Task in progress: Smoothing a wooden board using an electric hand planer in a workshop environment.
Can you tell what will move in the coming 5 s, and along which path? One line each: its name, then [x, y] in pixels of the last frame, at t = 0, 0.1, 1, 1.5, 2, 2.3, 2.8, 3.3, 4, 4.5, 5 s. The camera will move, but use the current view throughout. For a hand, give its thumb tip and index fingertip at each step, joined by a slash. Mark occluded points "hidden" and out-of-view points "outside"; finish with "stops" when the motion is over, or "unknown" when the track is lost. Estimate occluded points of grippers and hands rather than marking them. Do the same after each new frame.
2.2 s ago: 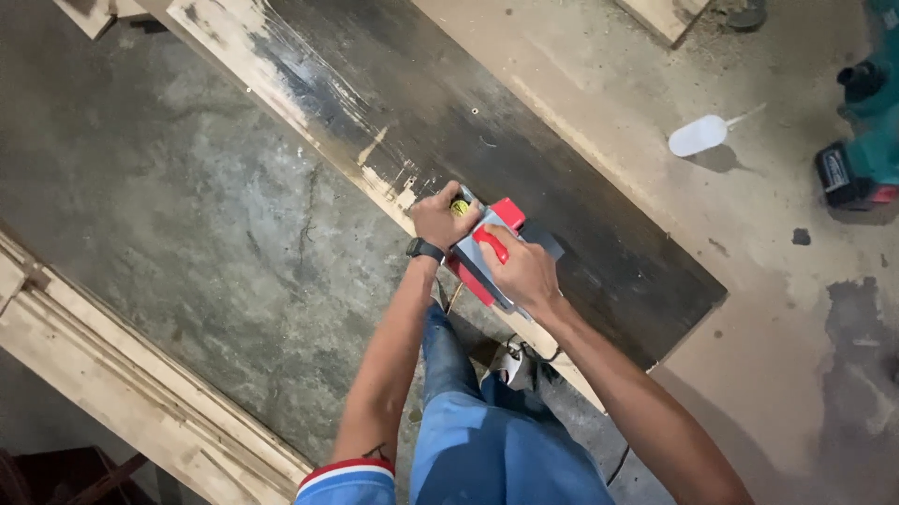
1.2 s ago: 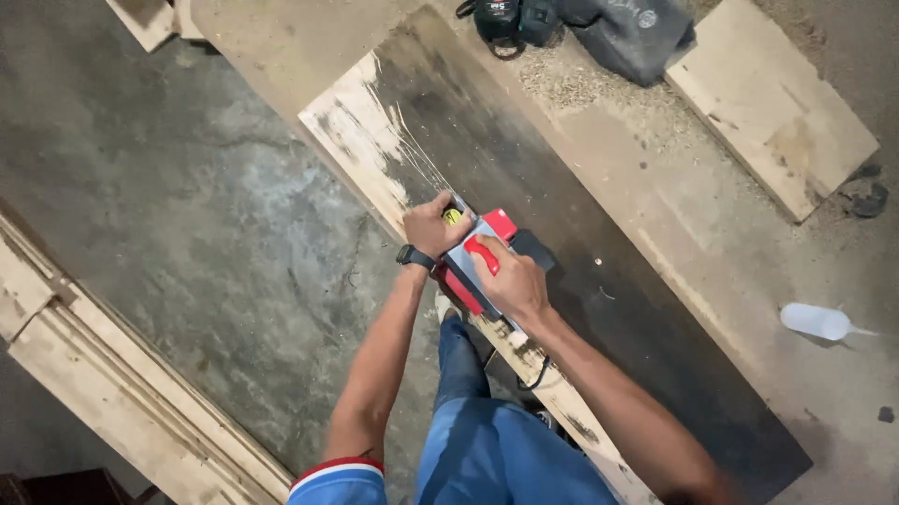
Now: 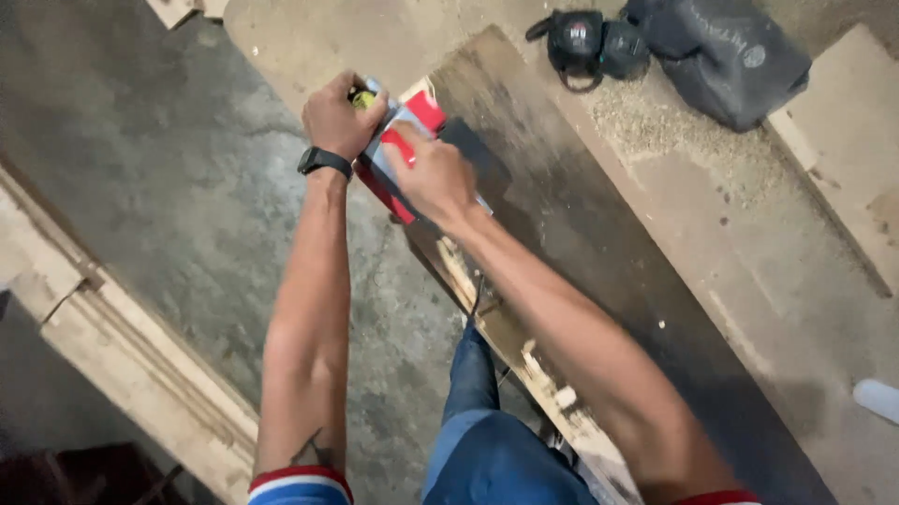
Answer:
red and grey electric hand planer: [400, 151] [420, 181] outside outside outside outside outside outside [650, 475] [599, 426] [549, 333]
left hand: [384, 97]/[367, 100] [408, 119]/[389, 119] outside outside outside [723, 501]/[698, 491] outside outside unknown
right hand: [394, 148]/[393, 133] [424, 180]/[422, 160] outside outside outside outside outside/[705, 504] outside/[686, 477] [651, 462]/[646, 433] [605, 409]/[593, 386] [549, 302]/[541, 293]

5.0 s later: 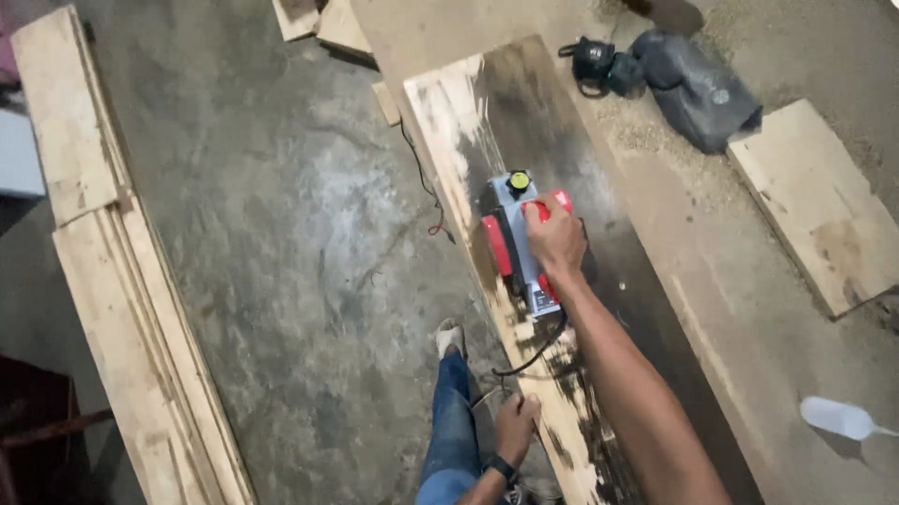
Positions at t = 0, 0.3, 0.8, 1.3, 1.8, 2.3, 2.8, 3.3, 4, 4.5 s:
red and grey electric hand planer: [527, 240] [505, 167] [479, 91] [481, 54] [489, 18] [506, 28] [666, 289] [686, 404] [646, 417] [660, 402]
left hand: [532, 391]/[520, 411] [534, 375]/[506, 391] [509, 328]/[486, 338] [512, 331]/[485, 336] [513, 334]/[488, 339] [513, 326]/[500, 334] [457, 412]/[458, 421] outside outside unknown
right hand: [533, 201]/[528, 206] [513, 142]/[509, 143] [487, 62]/[487, 69] [490, 22]/[493, 29] outside [525, 2]/outside [693, 262]/[700, 246] [667, 407]/[683, 382] [615, 450]/[590, 405] [598, 432]/[592, 392]

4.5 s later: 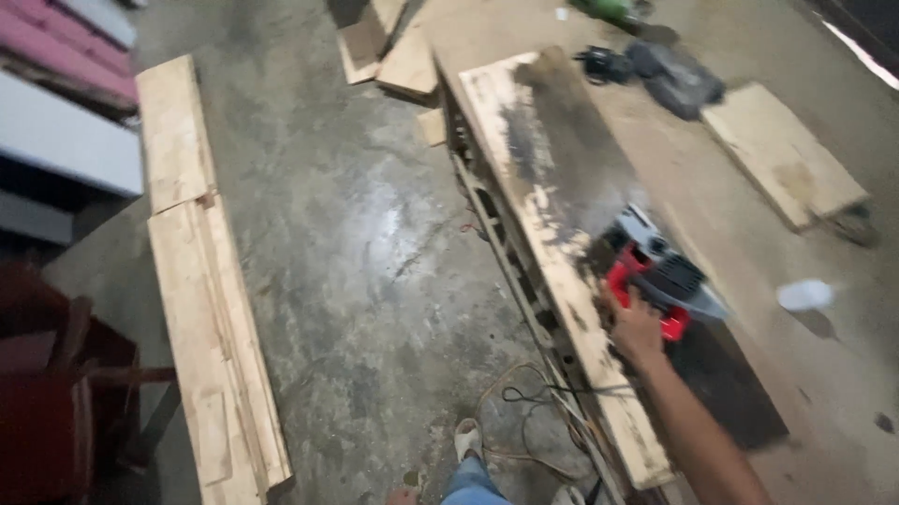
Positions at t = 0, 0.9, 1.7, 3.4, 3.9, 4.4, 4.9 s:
red and grey electric hand planer: [656, 278] [673, 270] stops
long dark-stained wooden board: [604, 245] [582, 250] [610, 248] [606, 236] stops
right hand: [610, 319]/[604, 285] [728, 420]/[767, 406] [728, 415]/[764, 402] unknown

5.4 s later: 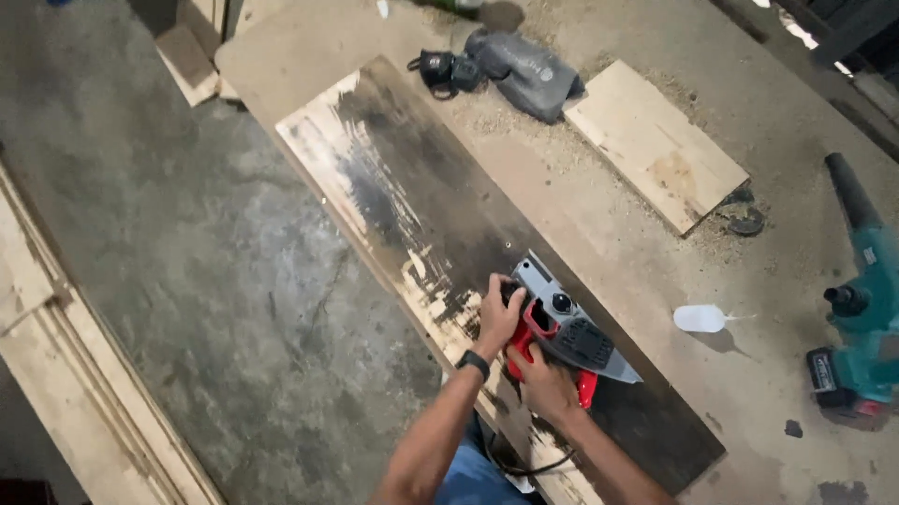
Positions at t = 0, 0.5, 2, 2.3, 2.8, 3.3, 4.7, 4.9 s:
red and grey electric hand planer: [559, 331] [660, 485] outside [631, 488] [589, 431] [559, 402] [412, 228] [397, 202]
left hand: [522, 292]/[512, 290] [637, 423]/[616, 413] [635, 454]/[624, 458] [611, 428]/[598, 426] [574, 373]/[558, 370] [572, 498]/[568, 497] [336, 294]/[344, 290] [309, 239]/[317, 238]
right hand: [531, 378]/[513, 349] outside/[661, 474] outside/[658, 501] [644, 504]/[634, 480] [597, 441]/[589, 421] [562, 393]/[554, 376] [411, 217]/[412, 210] [399, 192]/[400, 187]

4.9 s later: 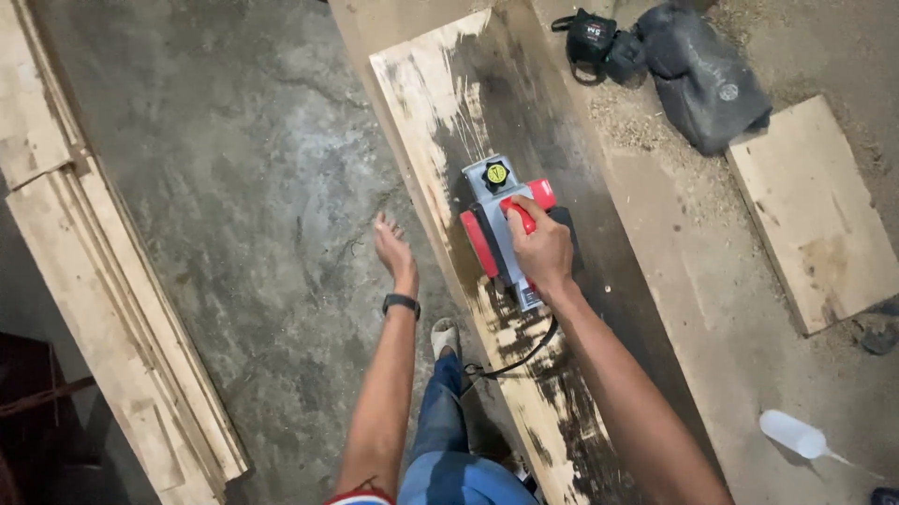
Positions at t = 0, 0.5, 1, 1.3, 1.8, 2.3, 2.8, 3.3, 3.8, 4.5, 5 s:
red and grey electric hand planer: [508, 229] [492, 160] [472, 93] [464, 54] [463, 20] outside [472, 7] [643, 419] outside outside outside
left hand: [379, 224]/[383, 217] [404, 175]/[403, 182] [421, 174]/[403, 174] [421, 175]/[404, 177] [418, 175]/[410, 175] [419, 179]/[411, 176] [420, 181]/[407, 176] [437, 249]/[397, 235] [517, 402]/[480, 387] [506, 402]/[477, 384] [502, 398]/[476, 380]
right hand: [512, 214]/[511, 203] [494, 145]/[496, 138] [472, 70]/[474, 64] [462, 32]/[465, 29] outside outside outside [670, 417]/[683, 391] outside outside outside

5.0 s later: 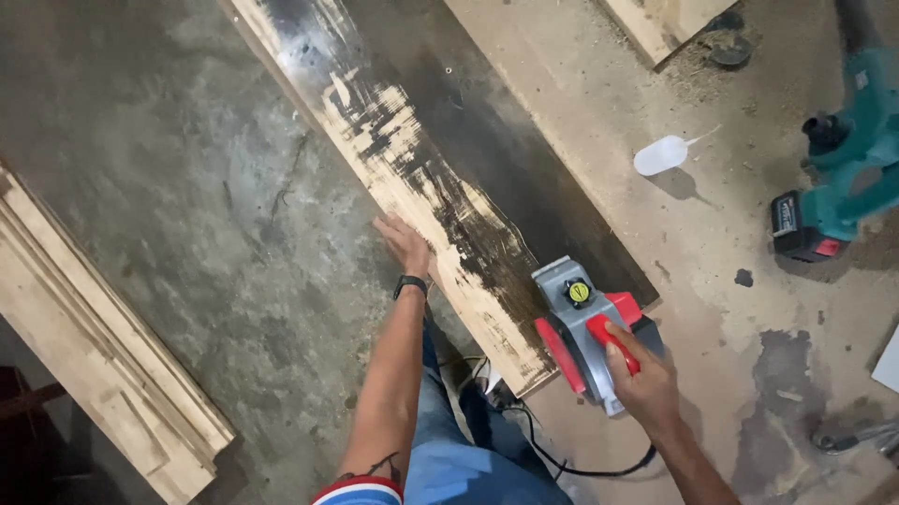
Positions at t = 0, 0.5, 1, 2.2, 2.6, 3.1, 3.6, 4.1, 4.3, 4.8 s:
red and grey electric hand planer: [590, 334] [561, 289] [528, 249] [466, 161] [425, 108] [395, 52] outside outside outside outside
long dark-stained wooden board: [421, 133] [421, 133] [421, 133] [421, 133] [421, 133] [421, 133] [421, 133] [434, 116] [441, 120] [450, 119]
left hand: [388, 217]/[372, 221] [384, 215]/[376, 222] [387, 215]/[391, 216] [401, 267]/[375, 257] [272, 109]/[260, 118] [253, 33]/[248, 27] [253, 28]/[245, 20] [257, 30]/[249, 22] [254, 27]/[252, 26] [258, 34]/[254, 30]
right hand: [610, 351]/[609, 326] [578, 302]/[572, 282] [545, 246]/[542, 231] [467, 139]/[467, 131] [431, 94]/[430, 87] [399, 45]/[399, 36] outside outside outside outside

